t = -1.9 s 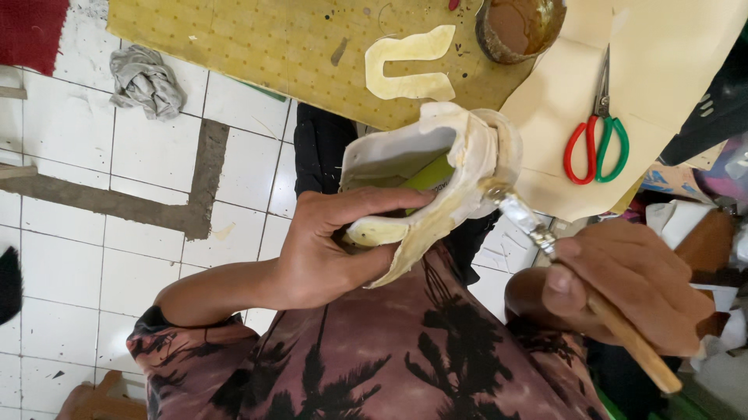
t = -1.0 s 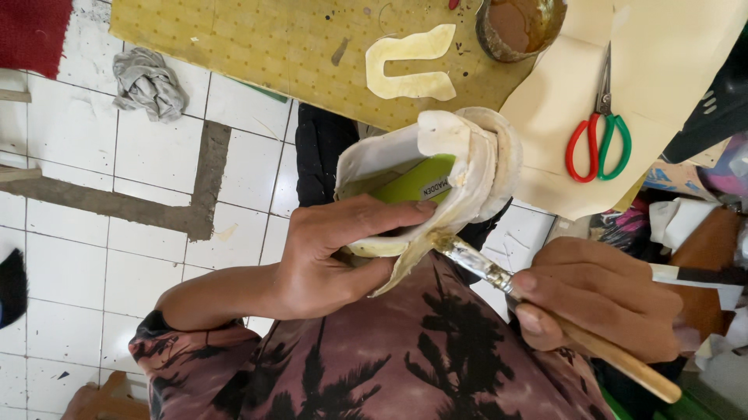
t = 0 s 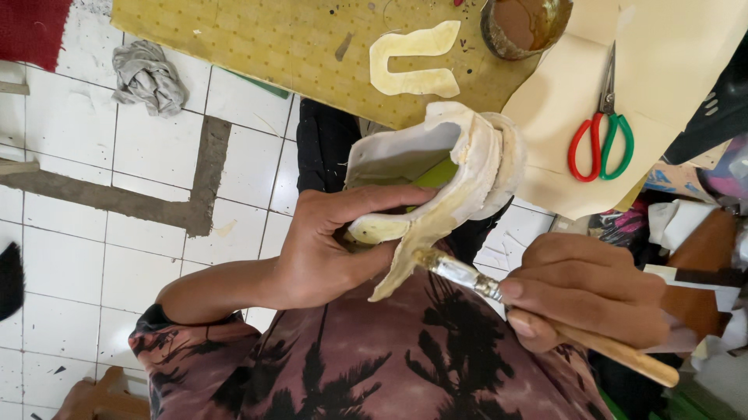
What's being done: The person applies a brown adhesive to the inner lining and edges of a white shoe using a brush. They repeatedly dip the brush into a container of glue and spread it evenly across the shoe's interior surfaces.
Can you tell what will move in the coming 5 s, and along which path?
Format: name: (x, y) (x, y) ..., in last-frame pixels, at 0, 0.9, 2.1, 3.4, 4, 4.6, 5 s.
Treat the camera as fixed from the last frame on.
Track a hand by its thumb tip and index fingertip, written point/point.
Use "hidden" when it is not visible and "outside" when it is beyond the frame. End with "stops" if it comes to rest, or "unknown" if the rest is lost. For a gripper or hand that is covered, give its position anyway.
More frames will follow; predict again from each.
white shoe: (432, 181) (431, 169) (413, 134) (396, 155) (389, 148) (394, 142) (375, 156)
wooden-handled glue brush: (542, 315) (529, 303) (485, 200) (635, 18) (626, 47) (628, 210) (502, 280)
left hand: (414, 244)/(425, 199) (398, 225)/(419, 175) (358, 225)/(400, 115) (388, 206)/(362, 223) (390, 197)/(397, 148) (413, 214)/(410, 200) (403, 222)/(410, 230)
right hand: (516, 316)/(513, 295) (511, 308)/(504, 281) (403, 269)/(470, 224) (646, 1)/(622, 13) (655, 24)/(616, 51) (661, 216)/(626, 208) (490, 293)/(492, 262)

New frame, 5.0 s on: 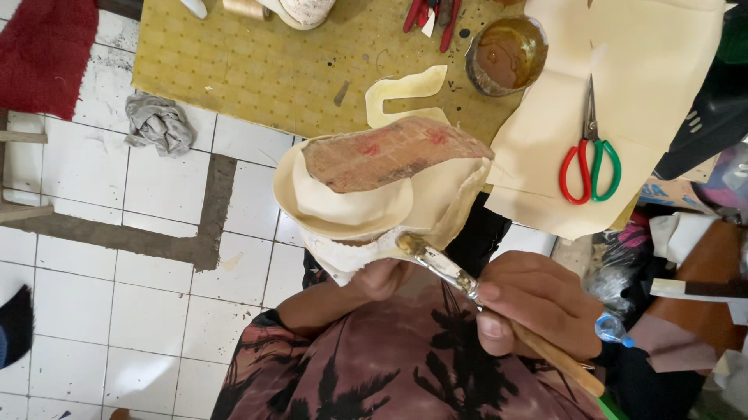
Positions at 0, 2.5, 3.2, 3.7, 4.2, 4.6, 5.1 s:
white shoe: (376, 192) (359, 202) (358, 201) (407, 194) (419, 238) (414, 245) (399, 240)
wooden-handled glue brush: (500, 310) (514, 320) (503, 304) (584, 276) (572, 291) (579, 317) (549, 342)
left hand: (406, 253)/(413, 261) (421, 283)/(408, 285) (413, 239)/(421, 225) (405, 241)/(411, 207) (412, 258)/(418, 256) (415, 264)/(430, 258) (398, 259)/(407, 255)
right hand: (490, 323)/(489, 293) (499, 329)/(495, 304) (496, 309)/(488, 289) (562, 291)/(550, 260) (525, 286)/(526, 280) (527, 302)/(531, 296) (504, 327)/(512, 316)

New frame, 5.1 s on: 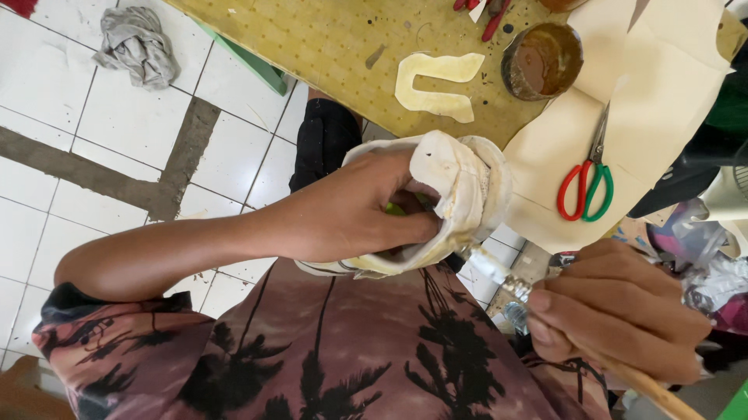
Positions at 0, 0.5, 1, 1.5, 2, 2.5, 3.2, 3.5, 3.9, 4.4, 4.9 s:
white shoe: (444, 208) (440, 203) (436, 204) (433, 219) (421, 221) (410, 226) (409, 223) (408, 219) (410, 218) (406, 208) (405, 205)
wooden-handled glue brush: (575, 333) (540, 333) (554, 318) (581, 334) (590, 294) (577, 289) (567, 315) (556, 317) (543, 317) (534, 328) (524, 327)
left hand: (437, 227)/(450, 224) (435, 224)/(437, 221) (431, 231)/(417, 231) (429, 237)/(412, 234) (426, 223)/(390, 233) (418, 237)/(372, 222) (424, 226)/(401, 244) (422, 224)/(389, 237) (421, 225)/(393, 237) (410, 217)/(409, 232) (410, 215)/(394, 226)
right hand: (529, 313)/(539, 303) (517, 330)/(530, 314) (529, 318)/(539, 300) (545, 319)/(551, 304) (573, 301)/(689, 298) (558, 294)/(562, 274) (550, 314)/(561, 302) (540, 328)/(546, 306) (526, 331)/(537, 310) (526, 342)/(530, 318) (519, 342)/(524, 318)

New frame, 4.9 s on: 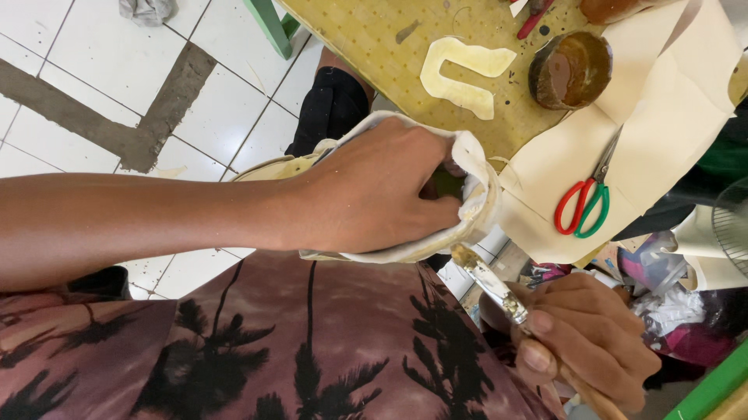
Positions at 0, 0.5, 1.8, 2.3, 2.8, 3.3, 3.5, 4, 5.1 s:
white shoe: (438, 192) (438, 193) (441, 187) (447, 182) (444, 184) (413, 207) (406, 202) (399, 186) (452, 175)
wooden-handled glue brush: (538, 334) (517, 334) (524, 336) (503, 333) (503, 330) (514, 324) (462, 332) (466, 347) (629, 85)
left hand: (442, 203)/(423, 213) (444, 206)/(433, 223) (445, 197)/(436, 203) (455, 193)/(439, 200) (454, 193)/(448, 200) (476, 160)/(460, 190) (468, 152)/(468, 179) (465, 130)/(458, 159) (458, 218)/(437, 212)
right hand: (532, 347)/(538, 325) (507, 345)/(517, 322) (515, 351)/(522, 325) (500, 345)/(505, 324) (501, 346)/(508, 325) (490, 327)/(497, 307) (448, 323)/(450, 305) (440, 347)/(439, 321) (623, 85)/(617, 80)

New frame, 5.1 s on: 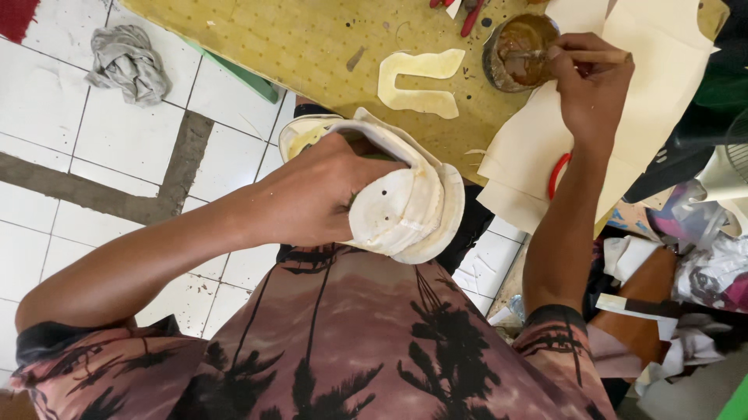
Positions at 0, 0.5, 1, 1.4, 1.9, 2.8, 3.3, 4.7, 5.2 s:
white shoe: (392, 187) (411, 177) (418, 178) (423, 167) (433, 172) (419, 168) (415, 165) (418, 167) (430, 177)
wooden-handled glue brush: (570, 56) (643, 64) (626, 79) (666, 73) (568, 273) (560, 303) (536, 317) (561, 314) (560, 303)
left hand: (408, 224)/(385, 223) (431, 219)/(414, 216) (431, 215)/(428, 204) (447, 186)/(429, 198) (449, 195)/(452, 200) (433, 195)/(439, 197) (424, 193)/(438, 193) (434, 198)/(442, 190) (441, 198)/(438, 192)
right hand: (565, 57)/(558, 54) (658, 50)/(621, 78) (646, 67)/(629, 83) (687, 88)/(665, 84) (566, 282)/(561, 263) (541, 306)/(551, 292) (516, 314)/(525, 304) (532, 306)/(539, 292) (537, 299)/(535, 283)

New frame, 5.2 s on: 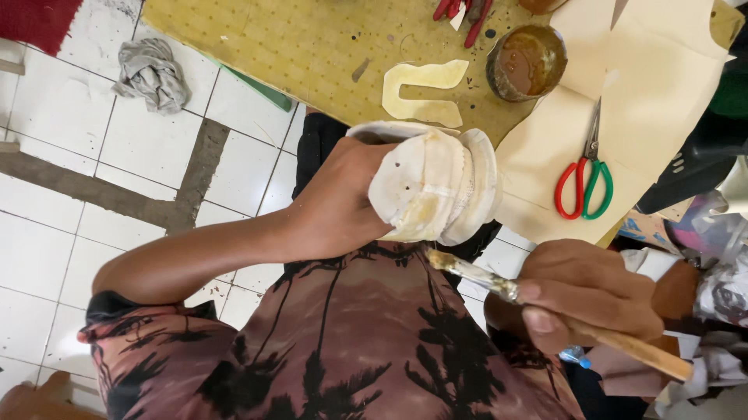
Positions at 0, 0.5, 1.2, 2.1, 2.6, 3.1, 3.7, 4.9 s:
white shoe: (427, 184) (429, 181) (423, 181) (409, 189) (407, 189) (409, 198) (402, 204) (360, 190)
wooden-handled glue brush: (556, 313) (549, 326) (548, 313) (537, 306) (521, 321) (558, 300) (533, 339) (568, 95)
left hand: (437, 205)/(434, 199) (435, 206)/(439, 182) (423, 206)/(430, 190) (417, 207)/(424, 212) (413, 207)/(422, 214) (418, 233)/(425, 210) (389, 238)/(399, 211) (362, 184)/(347, 227)
right hand: (534, 308)/(532, 292) (525, 313)/(526, 295) (516, 303)/(509, 291) (506, 301)/(516, 295) (486, 299)/(491, 303) (523, 304)/(536, 284) (510, 323)/(504, 304) (560, 85)/(552, 86)

